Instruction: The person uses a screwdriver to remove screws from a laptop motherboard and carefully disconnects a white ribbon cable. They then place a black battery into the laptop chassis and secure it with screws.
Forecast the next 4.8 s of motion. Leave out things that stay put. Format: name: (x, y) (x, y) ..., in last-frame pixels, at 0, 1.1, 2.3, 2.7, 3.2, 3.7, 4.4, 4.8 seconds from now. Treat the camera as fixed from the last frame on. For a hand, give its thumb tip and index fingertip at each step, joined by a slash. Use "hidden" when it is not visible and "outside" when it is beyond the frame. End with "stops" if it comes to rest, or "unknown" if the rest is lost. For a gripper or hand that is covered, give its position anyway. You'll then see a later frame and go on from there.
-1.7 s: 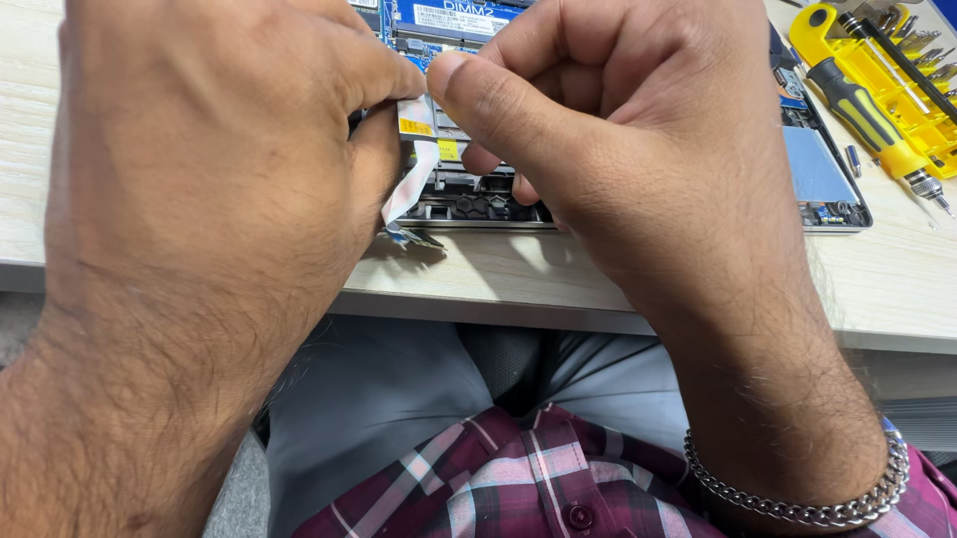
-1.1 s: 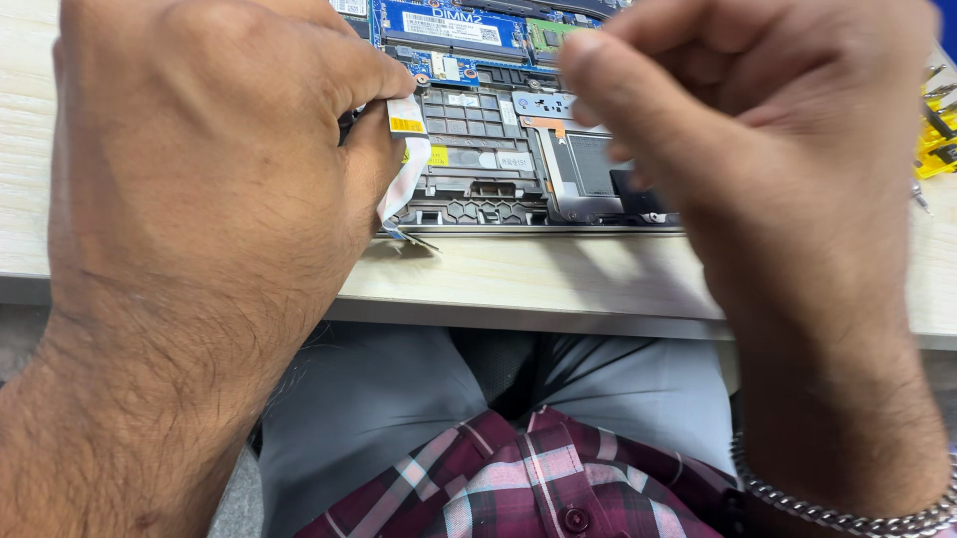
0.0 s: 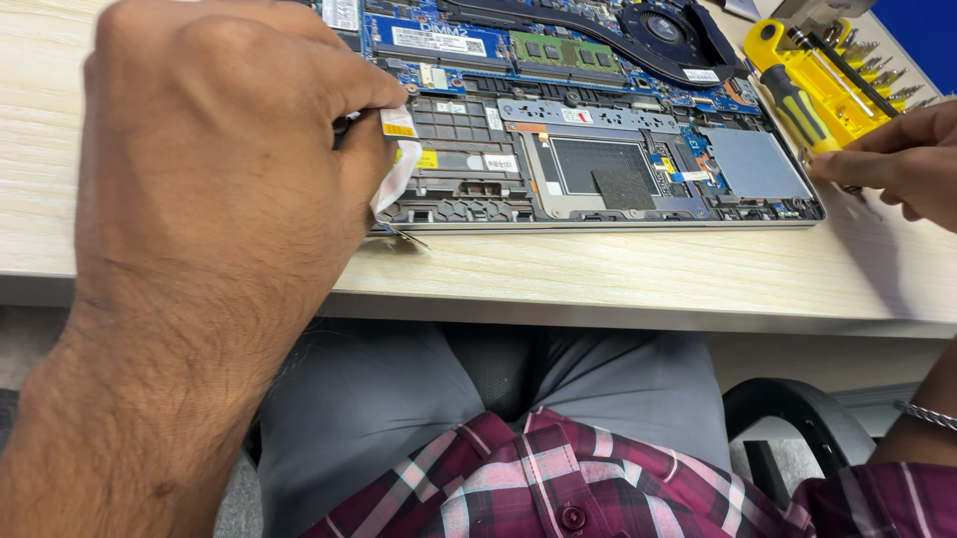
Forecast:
yellow and black screwdriver: (799, 118) outside outside outside outside outside outside outside
white ribbon cable with small circuit board: (402, 164) (417, 173) (420, 153) (426, 157) (420, 155) (411, 147) stops
left hand: (365, 111)/(381, 94) (377, 111)/(397, 95) (376, 98)/(379, 80) (385, 102)/(393, 78) (383, 104)/(389, 83) (388, 94)/(390, 69) (380, 90)/(383, 68) (378, 87)/(379, 72)
right hand: (824, 175)/(859, 170) outside/(477, 10) (470, 3)/(470, 10) (475, 2)/(470, 7) outside/(492, 8) outside/(487, 10) outside/(479, 5) (455, 4)/(460, 16)

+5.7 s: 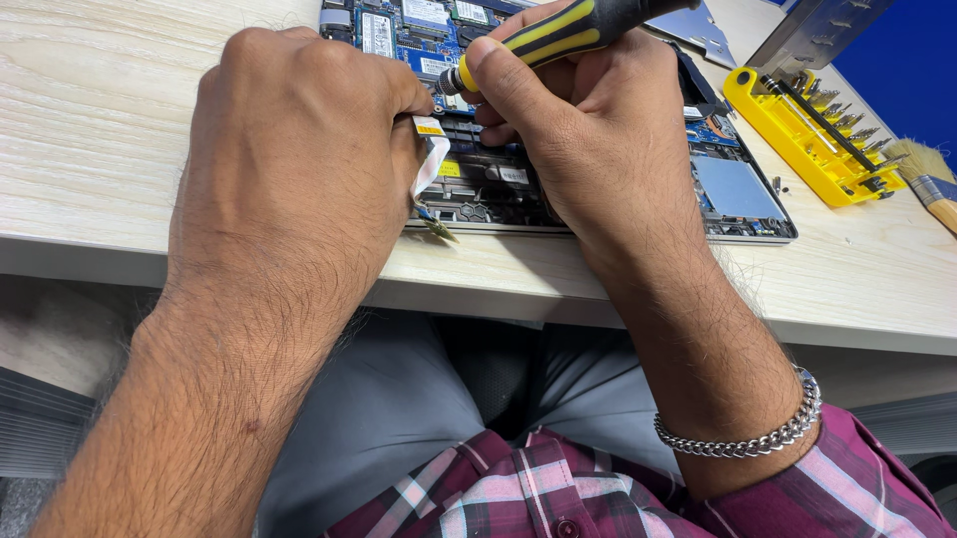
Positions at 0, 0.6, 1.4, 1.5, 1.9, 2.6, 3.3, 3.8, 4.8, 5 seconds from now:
yellow and black screwdriver: (559, 34) (561, 36) (564, 39) (573, 36) (624, 29) (600, 75) (620, 83) (650, 85) (628, 83) (594, 87)
white ribbon cable with small circuit board: (434, 157) (434, 157) (432, 159) (432, 161) (389, 142) (527, 203) (514, 218) (471, 133) (442, 212) (446, 212)
left hand: (408, 116)/(409, 102) (407, 116)/(409, 102) (408, 117)/(415, 95) (410, 117)/(415, 101) (411, 118)/(400, 92) (471, 167)/(472, 150) (468, 145)/(474, 131) (483, 139)/(488, 126) (419, 173)/(429, 174) (423, 180)/(433, 181)
right hand: (478, 53)/(483, 62) (480, 52)/(484, 63) (489, 54)/(496, 57) (496, 49)/(496, 55) (549, 20)/(525, 39) (498, 125)/(507, 49) (512, 126)/(533, 58) (516, 119)/(524, 73) (514, 105)/(506, 91) (502, 113)/(498, 99)

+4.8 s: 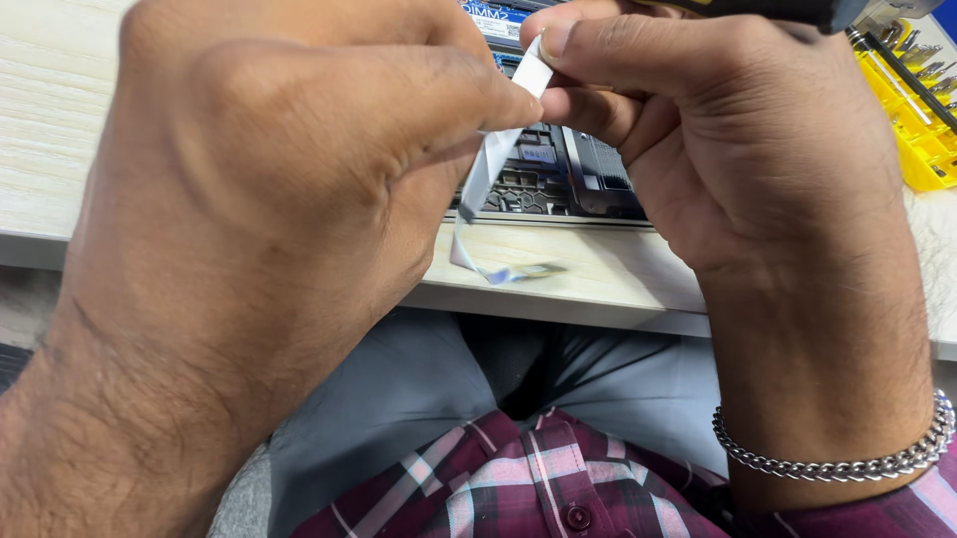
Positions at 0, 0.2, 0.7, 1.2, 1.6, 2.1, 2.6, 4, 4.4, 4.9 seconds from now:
yellow and black screwdriver: (755, 6) (702, 12) (683, 47) (665, 85) (618, 148) (622, 152) (613, 159) stops
white ribbon cable with small circuit board: (478, 182) (483, 182) (448, 167) (428, 181) (429, 176) (430, 171) (424, 175) stops
left hand: (450, 131)/(464, 132) (456, 141)/(468, 141) (403, 137)/(418, 130) (395, 134)/(410, 124) (396, 129)/(410, 119) (391, 131)/(412, 116) (388, 137)/(409, 118) (389, 145)/(413, 116) stops
right hand: (581, 39)/(573, 18) (564, 51)/(561, 30) (566, 29)/(537, 38) (539, 109)/(531, 67) (520, 137)/(513, 63) (527, 147)/(520, 78) (523, 155)/(514, 91) (525, 167)/(516, 103) stops

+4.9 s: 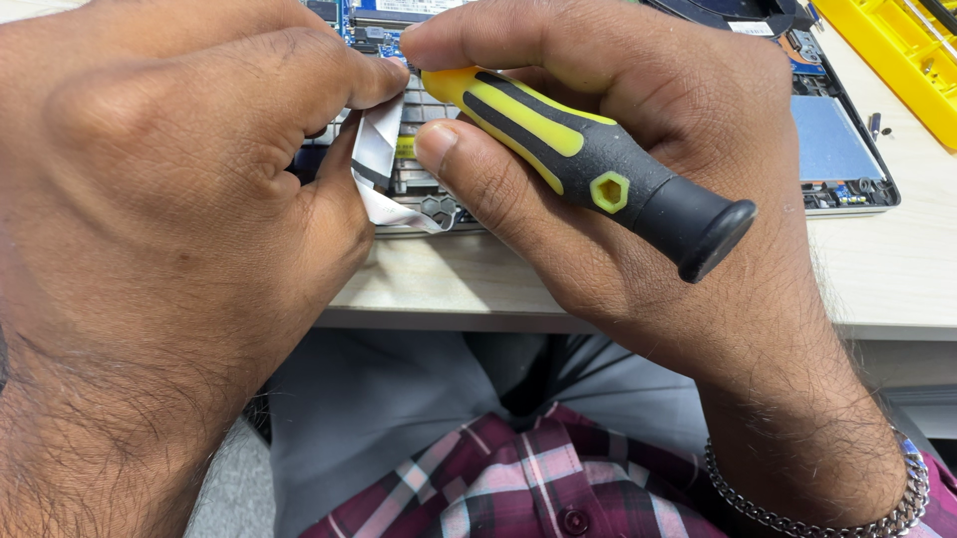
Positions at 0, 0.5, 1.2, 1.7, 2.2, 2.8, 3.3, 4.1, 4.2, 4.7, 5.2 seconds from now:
yellow and black screwdriver: (571, 152) (574, 160) (574, 138) (590, 92) (581, 97) (575, 81) (563, 36) (559, 45) (566, 40) (418, 31) (416, 36)
white ribbon cable with small circuit board: (374, 179) (376, 180) (354, 182) (333, 160) (332, 159) (339, 154) (351, 150) (344, 163) (344, 164) (351, 156) (356, 154)
left hand: (336, 145)/(358, 104) (329, 149)/(355, 110) (309, 127)/(330, 109) (303, 145)/(310, 106) (319, 137)/(307, 104) (317, 140)/(301, 111) (295, 135)/(299, 106) (285, 129)/(312, 105) (297, 130)/(310, 106) (303, 134)/(321, 98) (301, 140)/(320, 98)
right hand: (469, 159)/(452, 84) (451, 156)/(453, 87) (466, 142)/(472, 61) (458, 103)/(482, 39) (468, 125)/(479, 70) (459, 118)/(468, 54) (436, 91)/(459, 41) (445, 110)/(462, 51) (435, 97)/(460, 35) (465, 22)/outside (461, 21)/(458, 7)

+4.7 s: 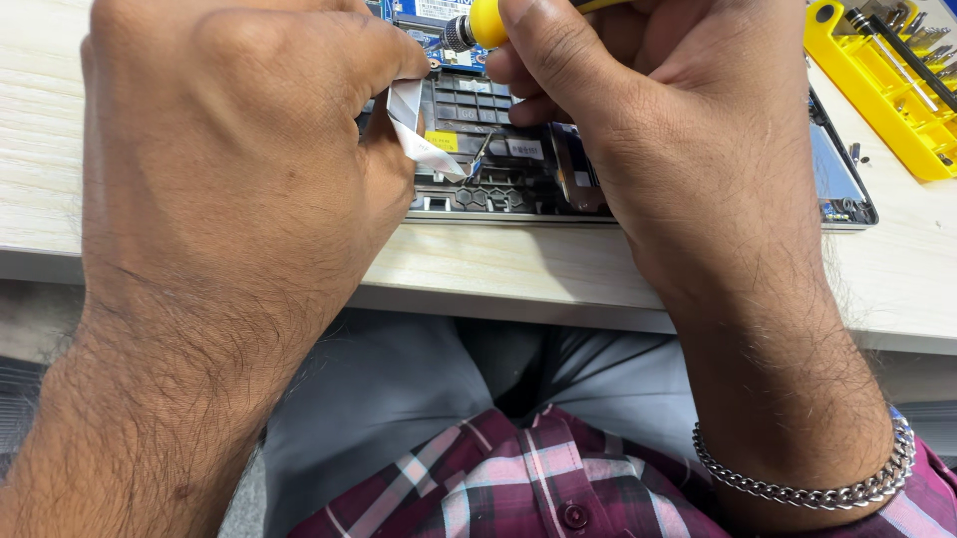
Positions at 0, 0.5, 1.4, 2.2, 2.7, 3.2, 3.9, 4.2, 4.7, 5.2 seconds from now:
white ribbon cable with small circuit board: (407, 129) (409, 127) (417, 118) (404, 110) (407, 79) (426, 26) (405, 20) (409, 18) stops
left hand: (364, 105)/(390, 72) (358, 112)/(386, 72) (380, 94)/(383, 80) (355, 91)/(378, 64) (331, 93)/(367, 50) (350, 64)/(345, 49) (351, 62)/(337, 35) (348, 68)/(343, 44) (351, 71)/(345, 48) (349, 74)/(346, 52)
right hand: (535, 12)/outside (532, 11)/(525, 1) outside outside outside/(535, 6) outside/(527, 11) outside outside/(535, 5) stops

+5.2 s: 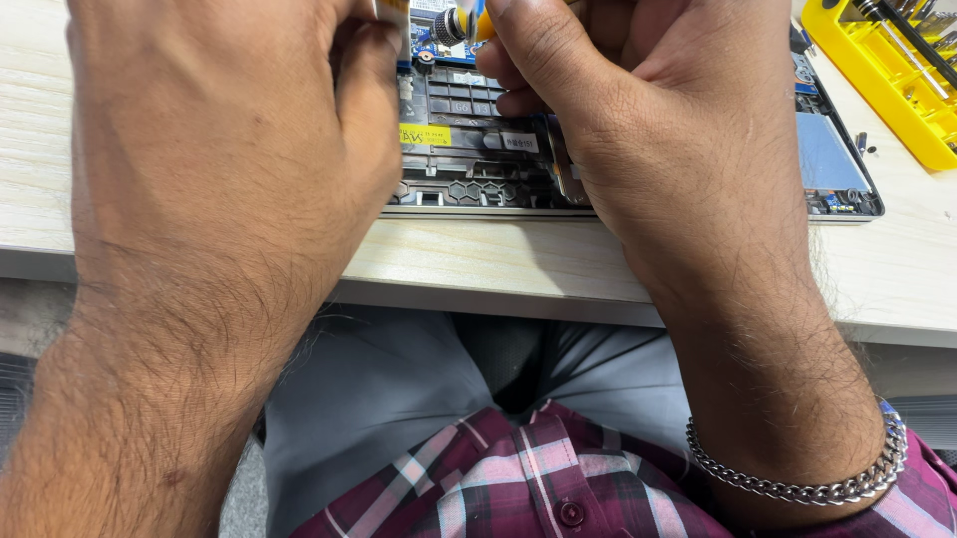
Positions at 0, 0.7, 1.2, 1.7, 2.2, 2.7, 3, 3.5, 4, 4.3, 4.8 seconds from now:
yellow and black screwdriver: (477, 21) (498, 1) outside outside outside outside outside outside outside stops
white ribbon cable with small circuit board: (395, 12) (416, 170) (408, 102) (390, 73) outside outside outside outside outside outside outside
left hand: (338, 75)/(334, 54) (359, 99)/(378, 63) (379, 94)/(371, 60) (367, 77)/(365, 43) outside outside outside outside outside outside outside
right hand: outside/(509, 5) outside outside outside outside outside outside outside outside stops

